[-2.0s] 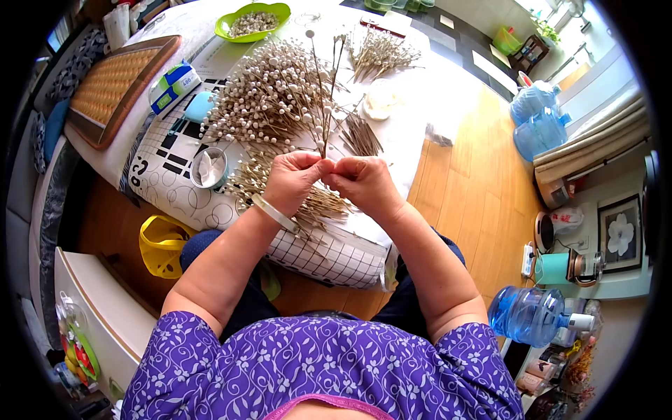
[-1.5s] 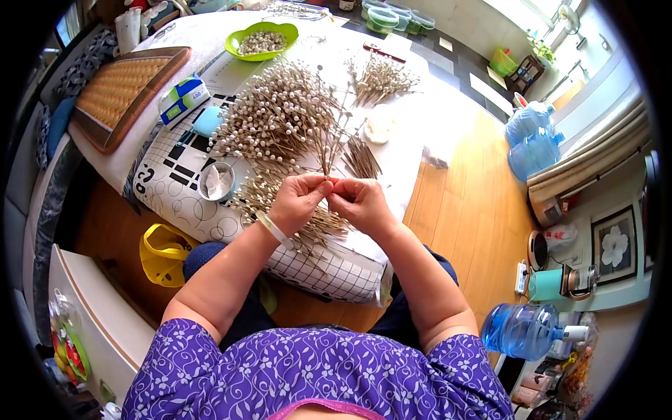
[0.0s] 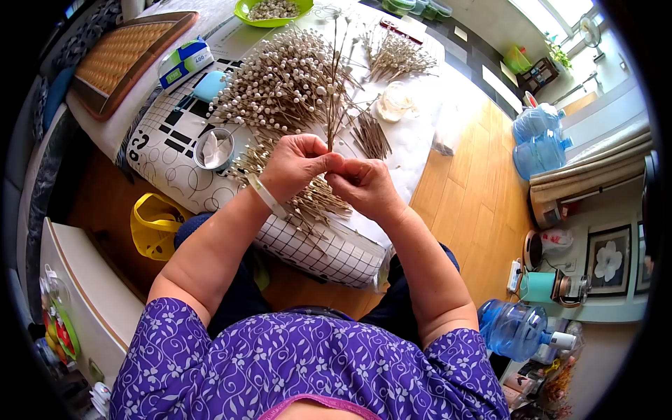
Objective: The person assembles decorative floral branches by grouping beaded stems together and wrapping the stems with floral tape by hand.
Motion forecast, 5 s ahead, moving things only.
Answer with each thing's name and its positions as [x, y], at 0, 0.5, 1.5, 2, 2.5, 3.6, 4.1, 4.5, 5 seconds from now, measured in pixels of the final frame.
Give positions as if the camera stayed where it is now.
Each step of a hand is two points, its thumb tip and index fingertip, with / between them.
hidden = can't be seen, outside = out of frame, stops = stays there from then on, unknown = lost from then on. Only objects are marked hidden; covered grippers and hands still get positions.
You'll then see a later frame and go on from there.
beaded stem branch: [334, 92] [328, 92] [329, 95] [341, 97] [330, 97] [341, 102] [343, 101] [330, 99] [313, 82]
left hand: [336, 157]/[333, 160] [333, 157]/[333, 158] [334, 158]/[336, 158] [338, 162]/[337, 165] [335, 160]/[334, 160] [340, 167]/[340, 165] [343, 161]/[342, 166] [340, 158]/[339, 163] [332, 146]/[331, 145]
right hand: [333, 178]/[333, 183] [332, 181]/[333, 183] [337, 177]/[337, 184] [345, 178]/[341, 164] [330, 174]/[330, 173] [340, 176]/[341, 179] [349, 176]/[348, 179] [394, 142]/[392, 133] [428, 109]/[430, 110]

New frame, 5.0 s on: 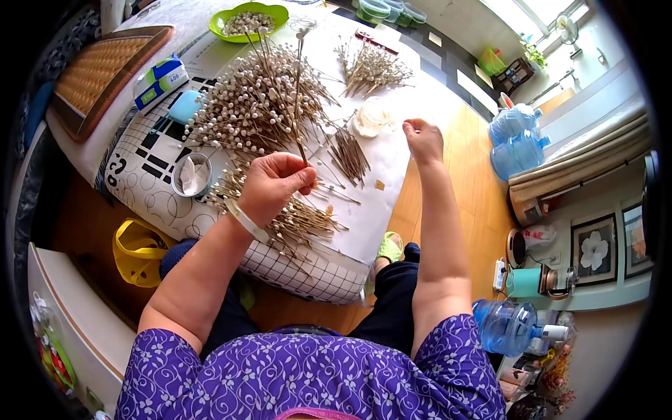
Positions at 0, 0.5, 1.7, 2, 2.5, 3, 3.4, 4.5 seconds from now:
beaded stem branch: [290, 105] [269, 109] [273, 117] [275, 116] [276, 116] [280, 113] [274, 112] [274, 116]
thin glue applicator stick: hidden [403, 118] [316, 187] [316, 186] [322, 184] [380, 116] [368, 115] [324, 186]
left hand: [311, 172]/[310, 170] [301, 159]/[301, 161] [304, 157]/[304, 164] [305, 160]/[305, 164] [305, 160]/[305, 166] [306, 161]/[306, 166] [300, 157]/[301, 162] [303, 157]/[304, 163]
right hand: [405, 123]/[407, 124] [405, 131]/[406, 125] [331, 201]/[327, 196] [330, 201]/[327, 196] [335, 197]/[337, 197] [392, 118]/[394, 123] [379, 108]/[380, 109] [340, 194]/[343, 195]

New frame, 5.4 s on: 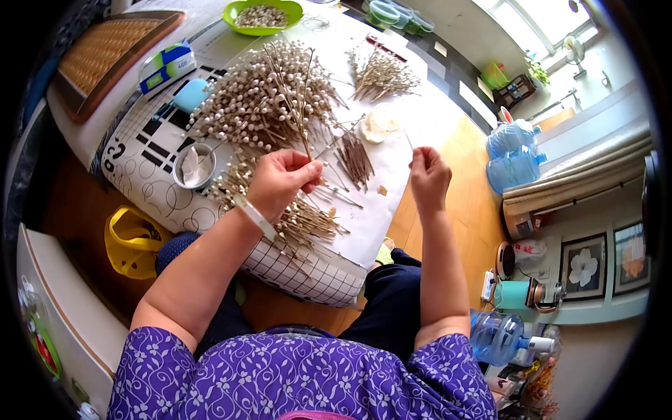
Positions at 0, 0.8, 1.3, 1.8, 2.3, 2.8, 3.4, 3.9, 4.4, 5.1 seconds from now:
beaded stem branch: [298, 113] [351, 119] [373, 140] [372, 141] [362, 97] [375, 70] hidden hidden hidden hidden
beaded stem branch: hidden hidden hidden hidden hidden hidden hidden hidden [379, 152] [291, 99]
left hand: [319, 164]/[317, 170] [334, 199]/[328, 196] [343, 204]/[349, 211] [342, 201]/[342, 208] [331, 181]/[330, 188] [320, 169]/[324, 174] [253, 113]/[260, 117] [256, 111]/[262, 117] [317, 173]/[324, 174] [282, 129]/[286, 133]
right hand: [414, 153]/[414, 156] [330, 174]/[332, 176] [356, 170]/[348, 179] [348, 173]/[344, 184] [336, 147]/[329, 154] [403, 75]/[399, 84] [331, 172]/[334, 171] [356, 179]/[361, 180] [351, 190]/[353, 193] [345, 190]/[348, 191]

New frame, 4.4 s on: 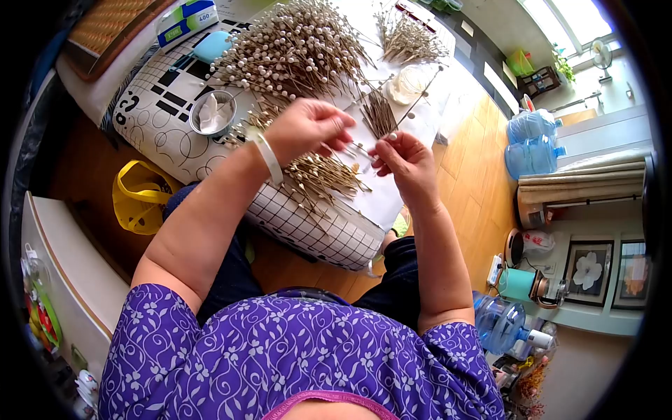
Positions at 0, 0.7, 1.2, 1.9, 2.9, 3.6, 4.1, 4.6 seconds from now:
beaded stem branch: [412, 107] [324, 44] [322, 39] [294, 29] [367, 84] [385, 85] [392, 90] [397, 93]
left hand: [347, 121]/[353, 124] [313, 72]/[316, 77] [312, 70]/[315, 76] [296, 61]/[303, 65] [358, 122]/[359, 125] [365, 136]/[364, 139] [368, 144]/[368, 146] [367, 148]/[367, 150]
right hand: [380, 143]/[381, 147] [371, 147]/[373, 148] [337, 142]/[348, 141] [393, 143]/[396, 145] [366, 114]/[362, 116] [391, 101]/[388, 104] stops

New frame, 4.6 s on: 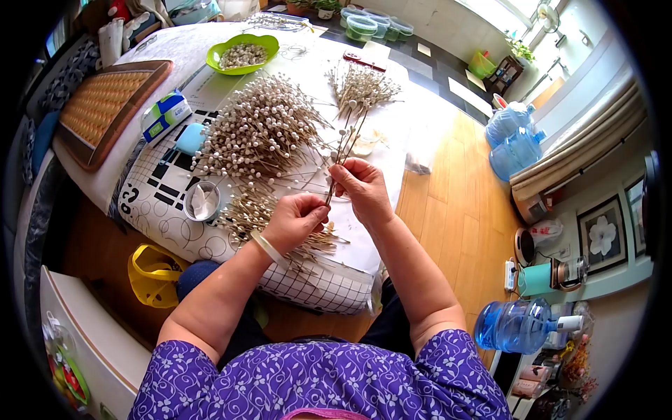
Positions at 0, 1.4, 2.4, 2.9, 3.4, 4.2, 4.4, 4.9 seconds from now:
beaded stem branch: [340, 155] [332, 147] [327, 148] [325, 151] [329, 151] [328, 152] [326, 153] [338, 152]
left hand: [328, 209]/[329, 211] [320, 200]/[323, 202] [315, 194]/[318, 195] [315, 194]/[319, 193] [310, 188]/[315, 192] [312, 189]/[316, 195] [315, 192]/[318, 198] [317, 194]/[320, 202]
right hand: [335, 169]/[336, 172] [320, 182]/[324, 190] [322, 181]/[322, 189] [319, 180]/[317, 186] [326, 174]/[324, 179] [320, 182]/[319, 185] stops

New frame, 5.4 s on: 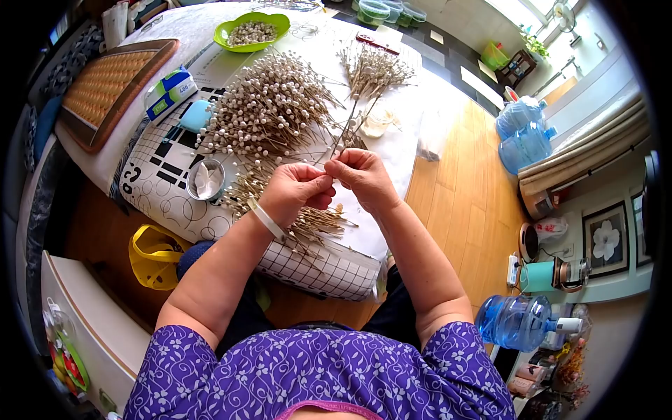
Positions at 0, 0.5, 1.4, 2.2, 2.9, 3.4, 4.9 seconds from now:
beaded stem branch: [349, 126] [342, 126] [346, 118] [329, 115] [328, 115] hidden [315, 111]
thin glue applicator stick: hidden hidden hidden hidden [394, 116] [376, 114] [332, 167]
left hand: [327, 176]/[329, 182] [326, 171]/[329, 179] [327, 171]/[328, 177] [317, 164]/[318, 168] [318, 169]/[320, 172] unknown
right hand: [329, 164]/[331, 171] [326, 165]/[328, 172] [329, 164]/[325, 168] [402, 127]/[407, 121] [407, 123]/[409, 126] [382, 110]/[383, 109] [346, 173]/[348, 177]

